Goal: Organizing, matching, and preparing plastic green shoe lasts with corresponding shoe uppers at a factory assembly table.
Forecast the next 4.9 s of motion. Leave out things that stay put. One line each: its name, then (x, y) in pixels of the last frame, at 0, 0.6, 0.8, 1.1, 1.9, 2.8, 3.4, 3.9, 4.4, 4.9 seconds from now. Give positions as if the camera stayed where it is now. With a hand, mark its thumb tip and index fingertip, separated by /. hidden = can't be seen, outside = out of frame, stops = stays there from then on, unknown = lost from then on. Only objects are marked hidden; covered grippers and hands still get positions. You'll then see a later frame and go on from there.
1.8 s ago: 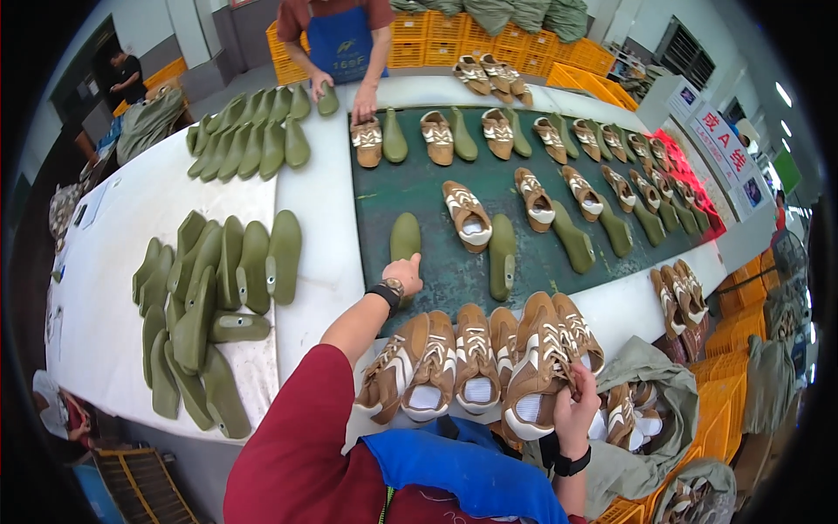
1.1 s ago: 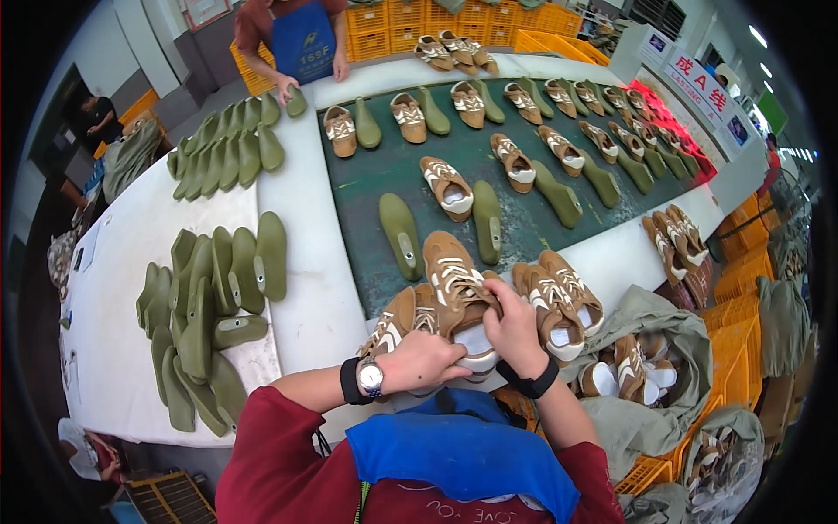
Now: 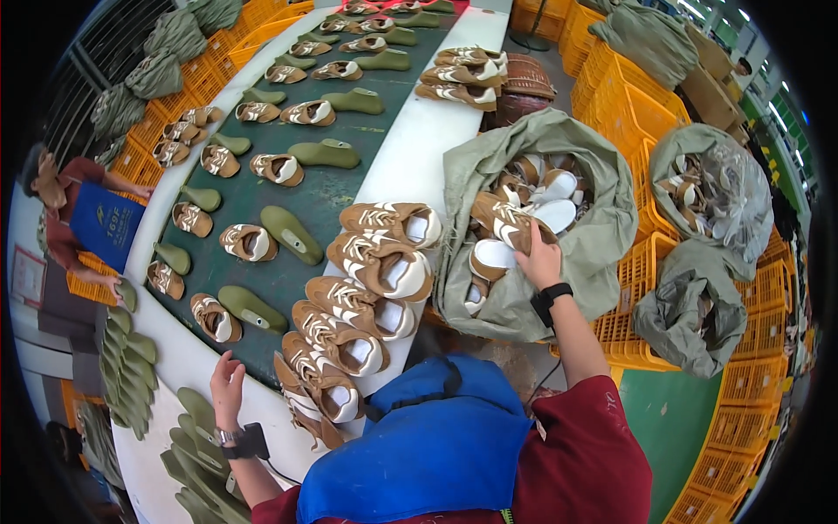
brown and white shoe upper: (508, 223) (444, 231) (368, 197) (382, 231) stops
brown and white shoe upper: hidden hidden hidden (513, 254) (511, 255) (291, 305) (169, 379) (180, 370) stops
brown and white shoe upper: hidden hidden hidden hidden hidden hidden hidden (509, 278) (518, 249) (449, 281)
left hand: (240, 369)/(229, 351) (455, 312)/(412, 243) (376, 336)/(352, 296) (366, 381)/(348, 350) (388, 374)/(378, 341) (336, 335)/(308, 302) (207, 374)/(189, 375) (291, 357)/(281, 338) (425, 338)/(425, 305) (398, 340)/(380, 298)
right hand: (525, 253)/(534, 225) (494, 249)/(488, 222) (418, 228)/(414, 211) (397, 244)/(393, 246) (487, 281)/(486, 241) (418, 312)/(408, 290) (536, 247)/(535, 237) (505, 296)/(516, 264) (531, 280)/(533, 271) (495, 256)/(488, 237)

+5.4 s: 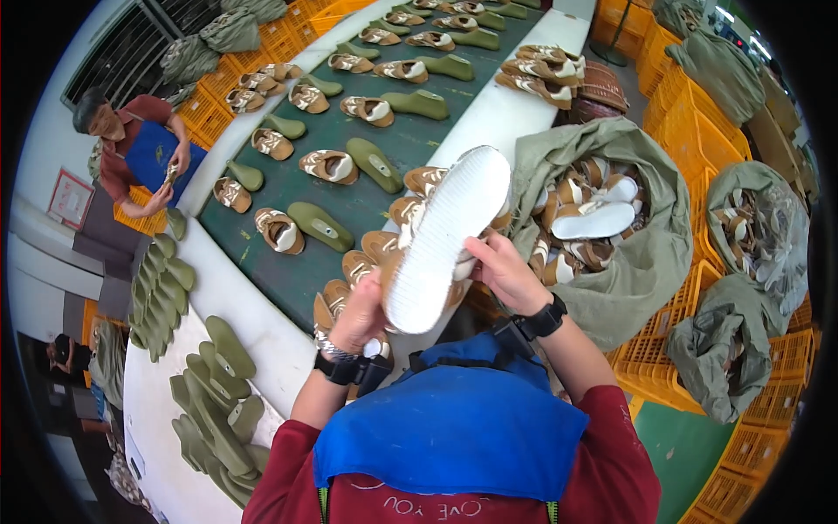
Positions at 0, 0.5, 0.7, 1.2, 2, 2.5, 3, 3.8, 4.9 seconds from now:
brown and white shoe upper: (443, 238) (386, 262) stops
brown and white shoe upper: hidden (551, 273) (569, 263) (451, 235) (358, 315) (371, 311) (353, 302) stops
brown and white shoe upper: (529, 264) (529, 264) (529, 264) (529, 264) (529, 264) (532, 264) (467, 239) (365, 305) (430, 218)
left hand: (388, 273)/(408, 266) (408, 300)/(399, 278) (399, 293)/(391, 270) (435, 270)/(421, 236) (350, 335)/(340, 336) (373, 297)/(365, 286) (449, 336)/(456, 303) (347, 332)/(339, 313) (421, 324)/(399, 277)
right hand: (468, 237)/(455, 229) (546, 283)/(557, 274) (570, 270)/(568, 263) (459, 331)/(453, 316) (533, 289)/(538, 278) (533, 269)/(544, 256) (497, 282)/(510, 233) (574, 232)/(569, 239) (582, 271)/(587, 263)

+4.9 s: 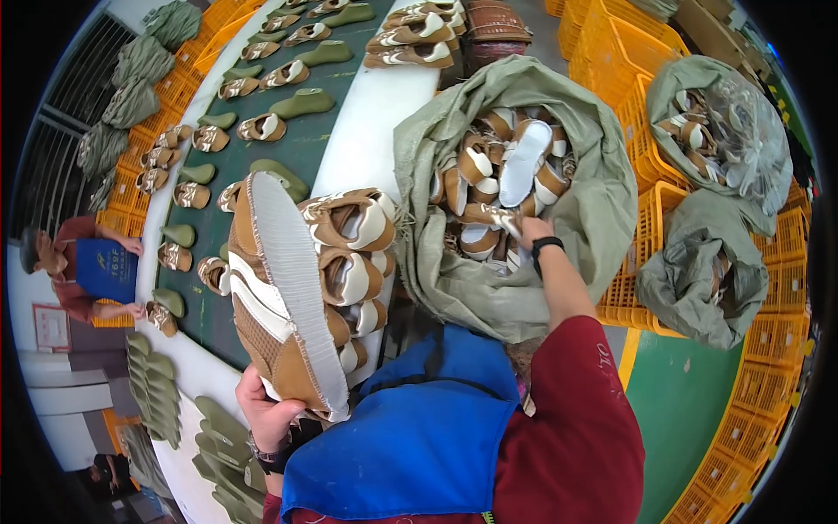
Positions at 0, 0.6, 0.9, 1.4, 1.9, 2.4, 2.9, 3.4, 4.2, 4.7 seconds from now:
brown and white shoe upper: (284, 361) (284, 361) (284, 361) (284, 361) (284, 361) (284, 361) (284, 361) (284, 361) (236, 387) (202, 370)
brown and white shoe upper: (285, 295) (183, 359) (190, 405) (177, 412) (173, 403) (195, 406) stops
brown and white shoe upper: (495, 217) (330, 333) (281, 394) (182, 390) (156, 396) (168, 396) stops
green plastic shoe last: (220, 419) (220, 419) (220, 419) (220, 419) (220, 419) (225, 416) (246, 347) (241, 320) (235, 301) (235, 301)
left hand: (305, 406)/(283, 358) (266, 368)/(194, 332) (218, 404)/(209, 393) (242, 416)/(211, 399) (175, 384)/(168, 388) (221, 410)/(208, 410) (244, 352)/(232, 343) (242, 335)/(228, 326) (243, 411)/(223, 401) (247, 409)/(233, 404)
right hand: (520, 235)/(524, 224) (405, 316)/(387, 314) (345, 382)/(338, 362) (235, 421)/(220, 415) (293, 309)/(282, 301) (359, 266)/(356, 256) (405, 281)/(401, 271) (327, 379)/(310, 360) (298, 429)/(283, 423) (267, 408)/(237, 403)

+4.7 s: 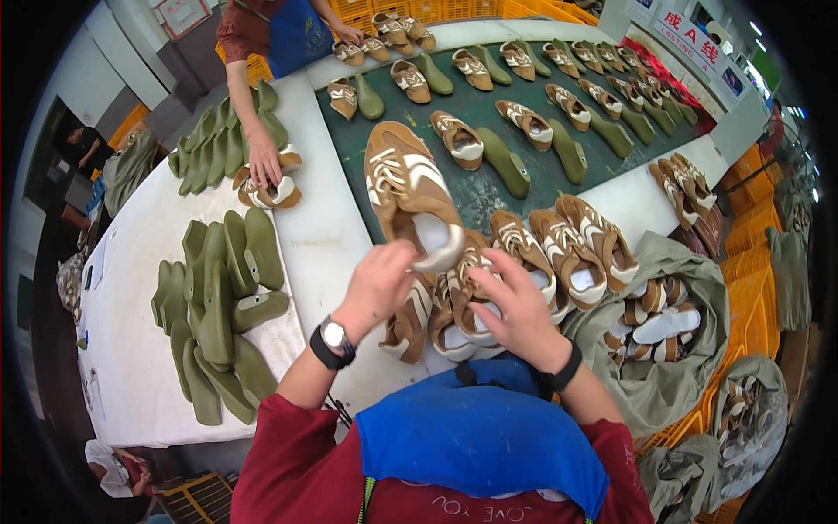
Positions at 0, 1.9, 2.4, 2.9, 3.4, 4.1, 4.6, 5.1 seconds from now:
brown and white shoe upper: (411, 196) (422, 168) stops
brown and white shoe upper: hidden (657, 344) (646, 315) (644, 312) (655, 301) (455, 268) (469, 250) (525, 242)
brown and white shoe upper: hidden hidden (608, 360) (597, 361) (650, 354) (569, 251) (545, 262) (545, 262)
left hand: (412, 274)/(415, 257) (626, 369)/(641, 346) (631, 337)/(640, 300) (627, 344)/(637, 301) (641, 332)/(647, 274) (466, 305)/(395, 259) (476, 276)/(422, 228) (537, 271)/(496, 212)
right hand: (478, 304)/(475, 272) (629, 372)/(630, 361) (608, 372)/(612, 371) (598, 379)/(604, 383) (644, 381)/(645, 359) (591, 260)/(585, 234) (634, 328)/(629, 328) (599, 347)/(595, 352)

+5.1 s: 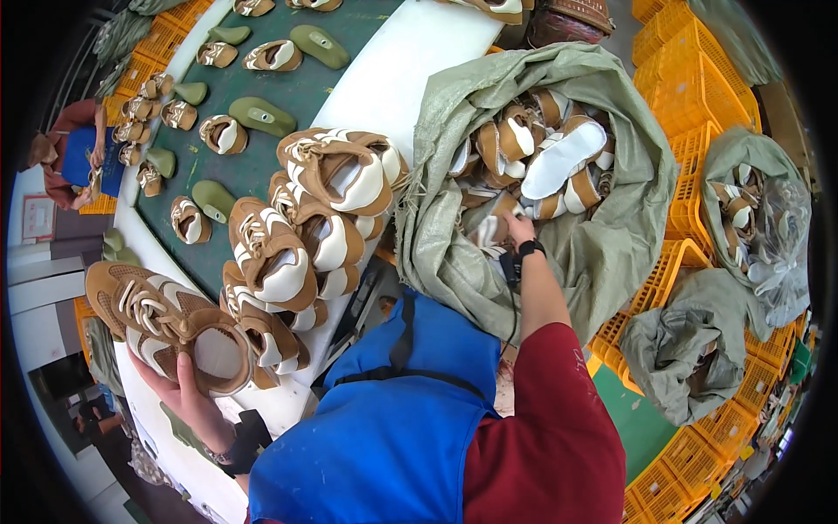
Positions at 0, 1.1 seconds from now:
brown and white shoe upper: (170, 325) (141, 268)
brown and white shoe upper: (494, 223) (306, 277)
left hand: (174, 355)/(135, 340) (218, 329)/(186, 292)
right hand: (503, 214)/(507, 219) (506, 183)/(462, 157)

